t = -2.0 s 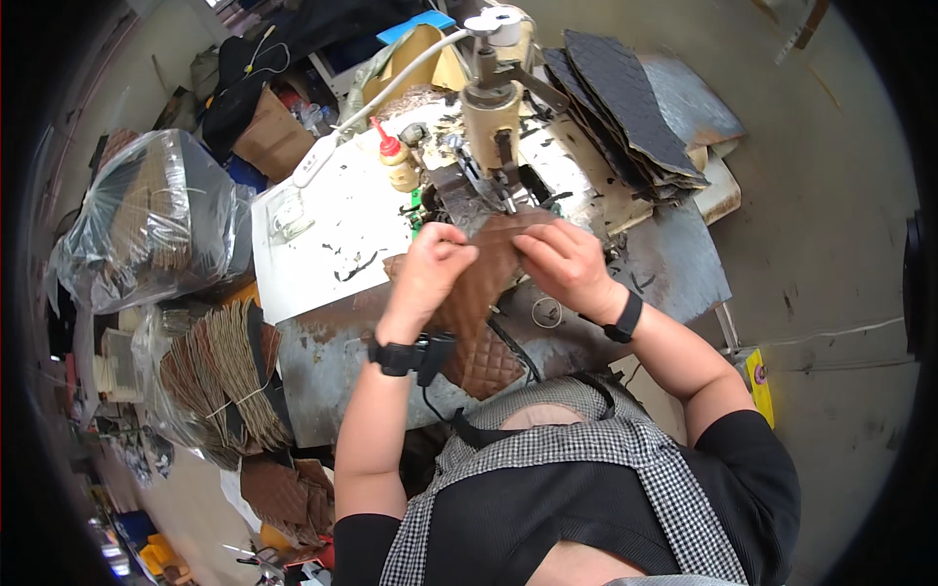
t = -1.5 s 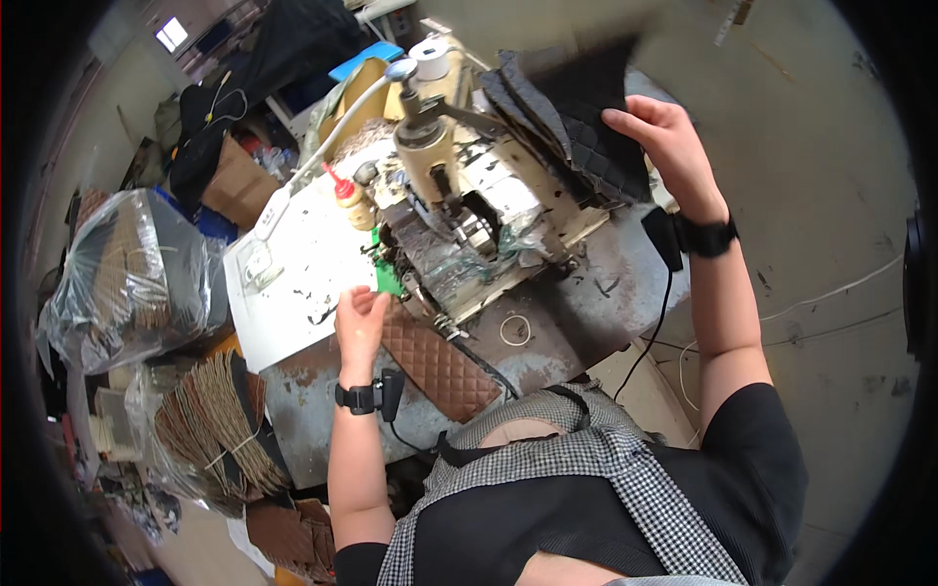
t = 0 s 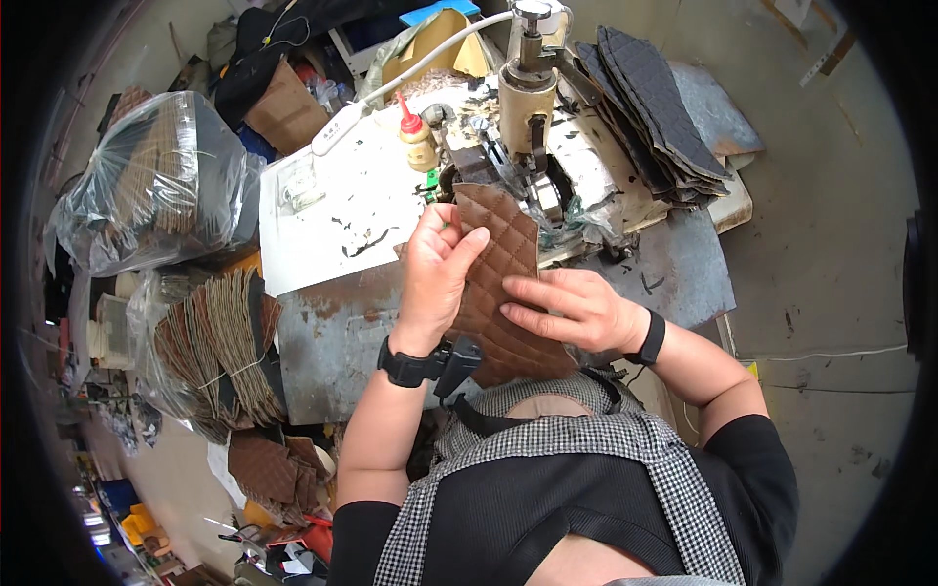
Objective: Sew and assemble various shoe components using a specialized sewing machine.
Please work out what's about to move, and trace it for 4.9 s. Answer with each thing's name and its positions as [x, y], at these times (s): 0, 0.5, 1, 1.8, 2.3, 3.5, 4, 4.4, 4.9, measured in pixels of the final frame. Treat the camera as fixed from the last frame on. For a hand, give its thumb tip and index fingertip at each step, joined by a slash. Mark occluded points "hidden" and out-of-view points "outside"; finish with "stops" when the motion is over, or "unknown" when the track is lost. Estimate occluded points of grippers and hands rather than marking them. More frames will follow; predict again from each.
brown quilted shoe panel with black backing: [498, 286] [605, 236] [649, 284] [667, 109] stops
brown quilted shoe panel with black backing: hidden [496, 319] [496, 319] [496, 319] [496, 319] [465, 312] [494, 268] [515, 293] [590, 230]
left hand: [481, 231]/[472, 207] [507, 239]/[501, 225] [490, 232]/[491, 220] outside/[698, 585] [621, 419]/[639, 383] [421, 259]/[404, 263] [472, 238]/[465, 219] [486, 232]/[475, 210] [499, 236]/[497, 228]
right hand: [535, 328]/[515, 305] [604, 223]/[582, 219] [646, 238]/[647, 205] [719, 120]/[718, 104] [691, 179]/[689, 169] [573, 273]/[568, 262] [548, 293]/[517, 280] [570, 296]/[546, 287] [594, 217]/[569, 210]

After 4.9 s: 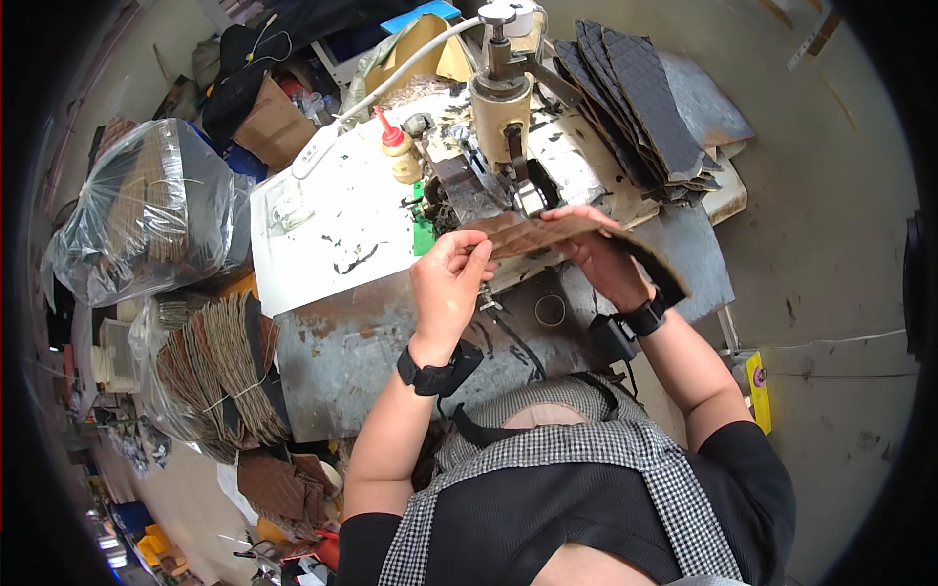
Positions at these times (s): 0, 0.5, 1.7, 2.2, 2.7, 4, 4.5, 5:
brown quilted shoe panel with black backing: [579, 234] [649, 277] [636, 163] [646, 164] [639, 276] [669, 245] [622, 148] [697, 92]
left hand: [487, 246]/[485, 238] [542, 257]/[544, 238] [604, 295]/[604, 288] [577, 333]/[581, 317] [481, 222]/[551, 245] [544, 236]/[546, 248] [588, 265]/[597, 261] [629, 171]/[622, 157]
right hand: [583, 221]/[557, 214] [631, 252]/[622, 228] [672, 199]/[670, 203] [678, 201]/[676, 205] [644, 251]/[637, 235] [667, 218]/[654, 208] [661, 190]/[665, 196] [744, 101]/[738, 105]

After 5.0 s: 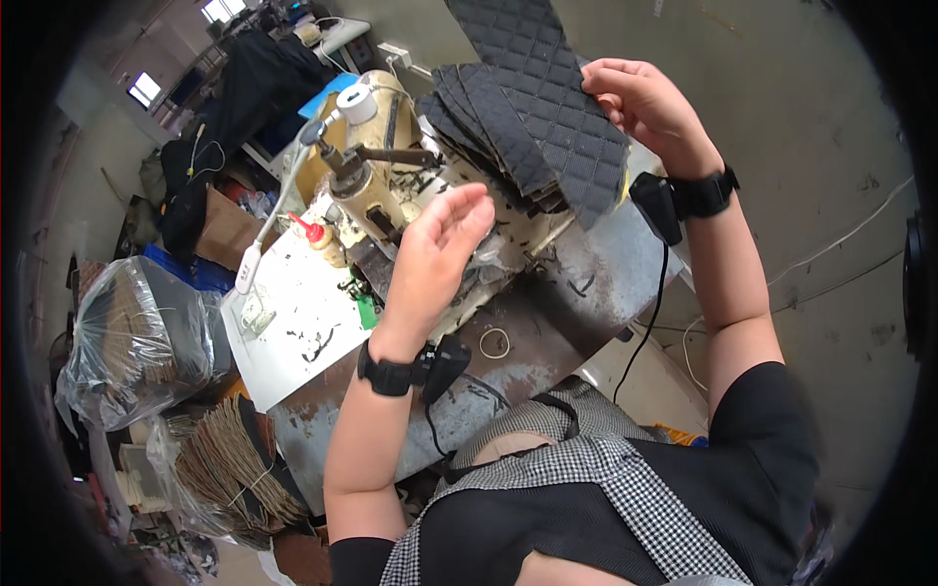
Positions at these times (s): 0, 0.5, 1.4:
brown quilted shoe panel with black backing: [545, 91] [525, 124] [577, 191]
stack of black quilted shoe panels: [491, 136] [506, 135] [558, 188]
left hand: [481, 207]/[484, 191] [482, 104]/[433, 134] [573, 179]/[523, 147]
right hand: [586, 79]/[582, 85] [522, 87]/[524, 115] [590, 175]/[575, 136]

